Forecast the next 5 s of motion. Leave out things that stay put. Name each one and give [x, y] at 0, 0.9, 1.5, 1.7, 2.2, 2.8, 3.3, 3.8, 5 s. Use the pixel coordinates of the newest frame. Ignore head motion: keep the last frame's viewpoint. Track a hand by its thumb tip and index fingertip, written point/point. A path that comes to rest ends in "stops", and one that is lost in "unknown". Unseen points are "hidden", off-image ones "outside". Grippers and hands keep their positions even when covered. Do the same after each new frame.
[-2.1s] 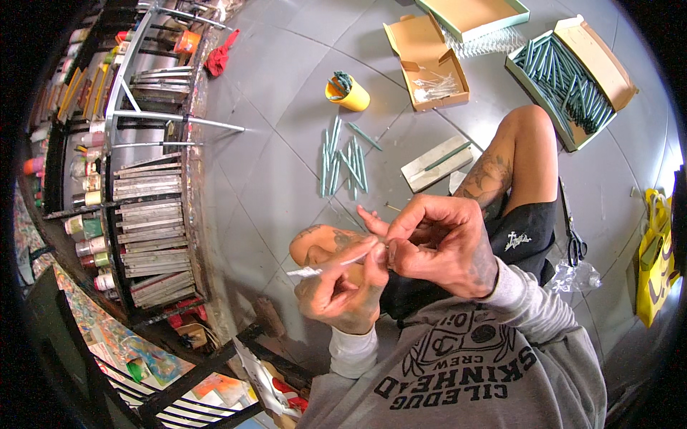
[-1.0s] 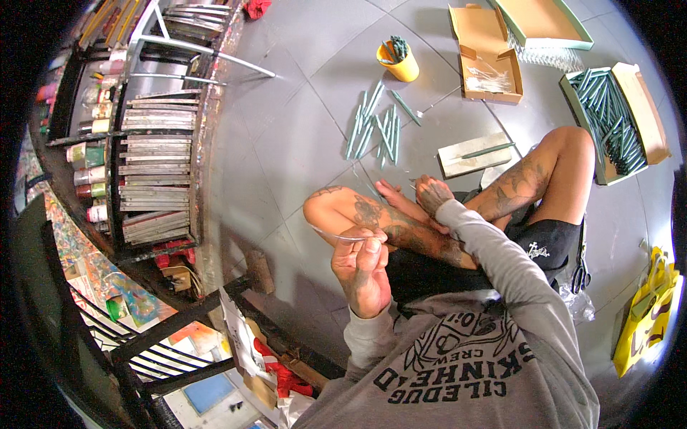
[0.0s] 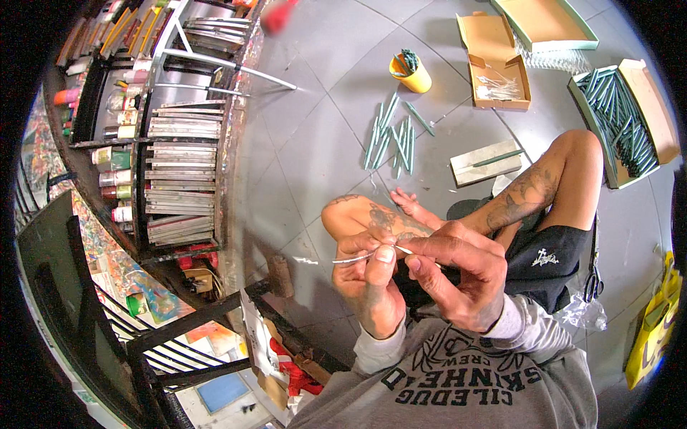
clear transfer film strip with white lettering: [331, 262] [328, 283] [328, 285] [329, 285] [327, 287] [327, 292] [328, 294] [328, 297] [332, 300]
wooden toothpick: [406, 251] [401, 257] [401, 257] [400, 259] [400, 261] [399, 262] [399, 260] stops
left hand: [381, 250]/[370, 240] [381, 258]/[369, 252] [379, 261]/[369, 256] [379, 260]/[369, 257] [375, 259]/[365, 259] [376, 262]/[362, 261] [377, 261]/[366, 265] [375, 262]/[364, 265] [378, 267]/[358, 267]
right hand: [416, 263]/[411, 252] [416, 271]/[406, 252] [418, 268]/[405, 248] [414, 272]/[404, 254] [407, 276]/[400, 257] [406, 278]/[400, 261] [413, 273]/[401, 255] stops

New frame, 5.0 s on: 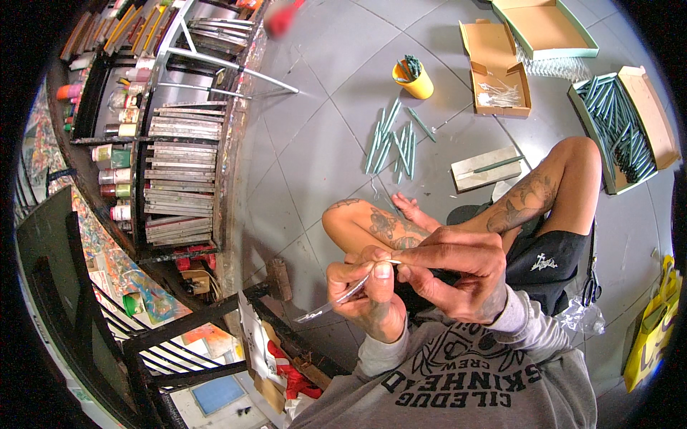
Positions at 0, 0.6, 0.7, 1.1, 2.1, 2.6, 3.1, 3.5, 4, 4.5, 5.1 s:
clear transfer film strip with white lettering: [336, 301] [343, 295] [346, 285] [381, 249] [351, 210] [356, 211] [359, 203] stops
wooden toothpick: [398, 263] [404, 260] [404, 259] [417, 245] [371, 247] [360, 247] [359, 245] [358, 242] [355, 230] [354, 230] [335, 236]
left hand: [382, 270]/[362, 269] [392, 269]/[374, 265] [393, 267]/[372, 256] [408, 248]/[389, 236] [348, 231]/[352, 226] [351, 235]/[354, 232] [354, 233]/[357, 230] [353, 233]/[356, 229] [352, 233]/[355, 230] [351, 232]/[355, 230] [332, 234]/[339, 231]
right hand: [415, 275]/[403, 260] [424, 267]/[413, 258] [425, 264]/[414, 258] [437, 254]/[423, 247] [362, 243]/[358, 231] [358, 236]/[352, 228] [354, 228]/[356, 225] [354, 227]/[358, 223] [353, 221]/[360, 221] stops

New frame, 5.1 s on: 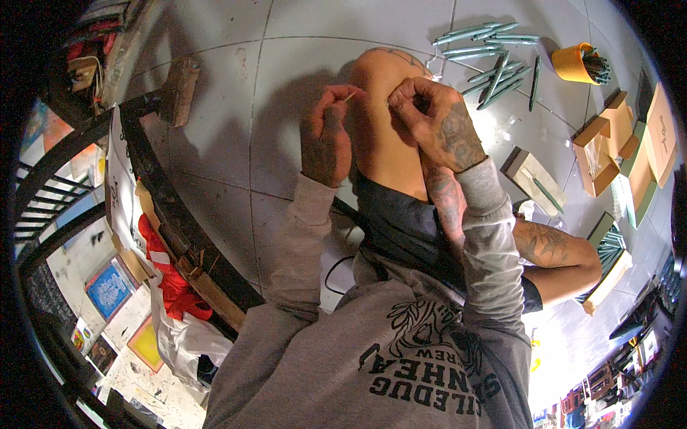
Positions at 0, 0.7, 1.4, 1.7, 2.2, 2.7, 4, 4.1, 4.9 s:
clear transfer film strip with white lettering: [433, 79] [389, 100] [386, 101] [387, 101] [398, 96] stops
wooden toothpick: [349, 98] [343, 97] [347, 82] [348, 81] [350, 79] [349, 79] [347, 78] [347, 77] [342, 81]
left hand: [352, 94]/[357, 91] [379, 99]/[366, 101] [380, 95]/[362, 97] [375, 97]/[361, 98] [388, 94]/[363, 97] [384, 96]/[355, 98] [381, 95]/[353, 98] [383, 95]/[354, 97] [377, 94]/[345, 100]
right hand: [400, 102]/[398, 106] [400, 102]/[398, 108] [396, 99]/[400, 108] [400, 98]/[402, 107] [413, 91]/[414, 94] [413, 89]/[414, 94] [425, 80]/[423, 84] [424, 79]/[424, 83] [430, 76]/[431, 81]

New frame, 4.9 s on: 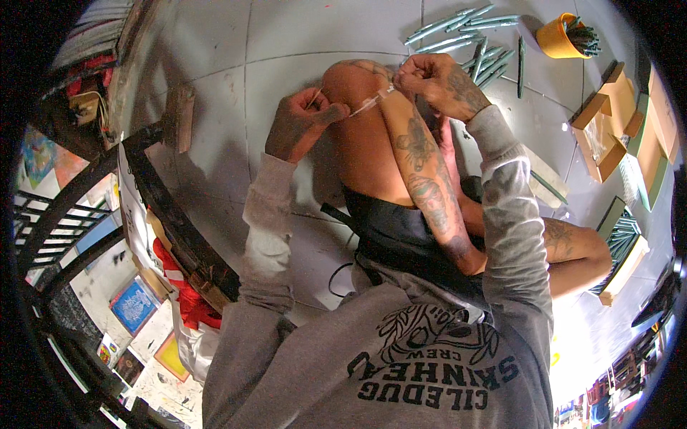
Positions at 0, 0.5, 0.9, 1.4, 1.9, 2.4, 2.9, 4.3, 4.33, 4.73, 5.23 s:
left hand: [349, 107]/[321, 116] [342, 107]/[315, 117] [340, 108]/[313, 117] [338, 106]/[309, 115] [335, 109]/[303, 117] stops
right hand: [399, 80]/[404, 84] [400, 76]/[409, 81] [402, 75]/[411, 82] [402, 73]/[408, 72] [404, 69]/[408, 70] [409, 64]/[412, 66] [415, 61]/[419, 63] [430, 57]/[440, 64] [430, 57]/[440, 64] [435, 54]/[444, 63] [453, 54]/[456, 62]

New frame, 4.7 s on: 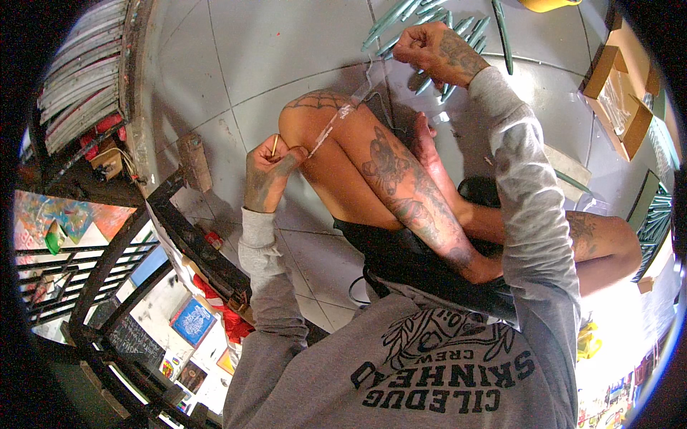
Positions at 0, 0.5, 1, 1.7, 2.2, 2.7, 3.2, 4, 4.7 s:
wooden toothpick: [275, 146] [275, 146] [275, 147] [276, 150] [327, 74] [364, 93] stops
left hand: [303, 148]/[281, 162] [303, 148]/[280, 162] [304, 149]/[280, 162] [302, 147]/[291, 155] [310, 147]/[291, 158] [307, 149]/[285, 161] [305, 149]/[284, 161] [296, 153]/[284, 161] [274, 138]/[284, 160]
right hand: [395, 52]/[409, 58] [415, 45]/[424, 52] [457, 45]/[461, 35] [282, 131]/[283, 125] [344, 75]/[355, 71] [373, 79]/[374, 78] [366, 80]/[367, 80] [364, 79]/[366, 78] [368, 74]/[369, 74]

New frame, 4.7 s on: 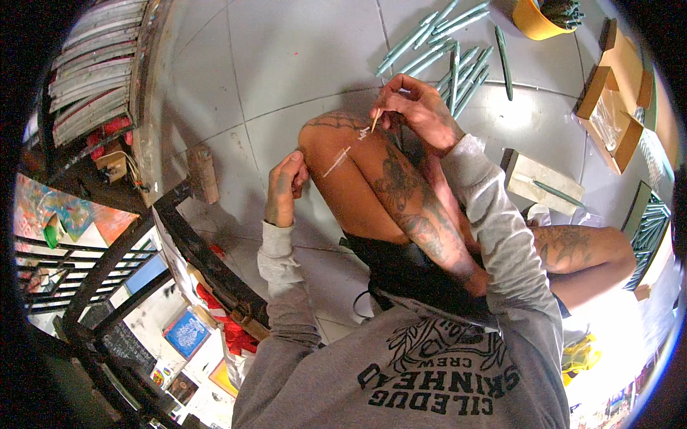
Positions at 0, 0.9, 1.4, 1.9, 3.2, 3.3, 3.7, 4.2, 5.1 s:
clear transfer film strip with white lettering: [346, 153] [346, 153] [349, 150] [347, 151] [556, 178] [580, 179] [594, 322] [583, 415] outside
left hand: [292, 154]/[298, 176] [288, 149]/[303, 177] [289, 150]/[300, 178] [289, 149]/[301, 176] [468, 177]/[468, 164] [499, 187]/[500, 174] [549, 222]/[554, 214] [593, 345]/[600, 341] [581, 403]/[580, 398]
right hand: [383, 99]/[383, 99] [396, 111]/[387, 96] [382, 135]/[379, 125] [378, 135]/[377, 126] [594, 155]/[609, 154] [610, 189]/[623, 189] [616, 306]/[624, 306] unknown

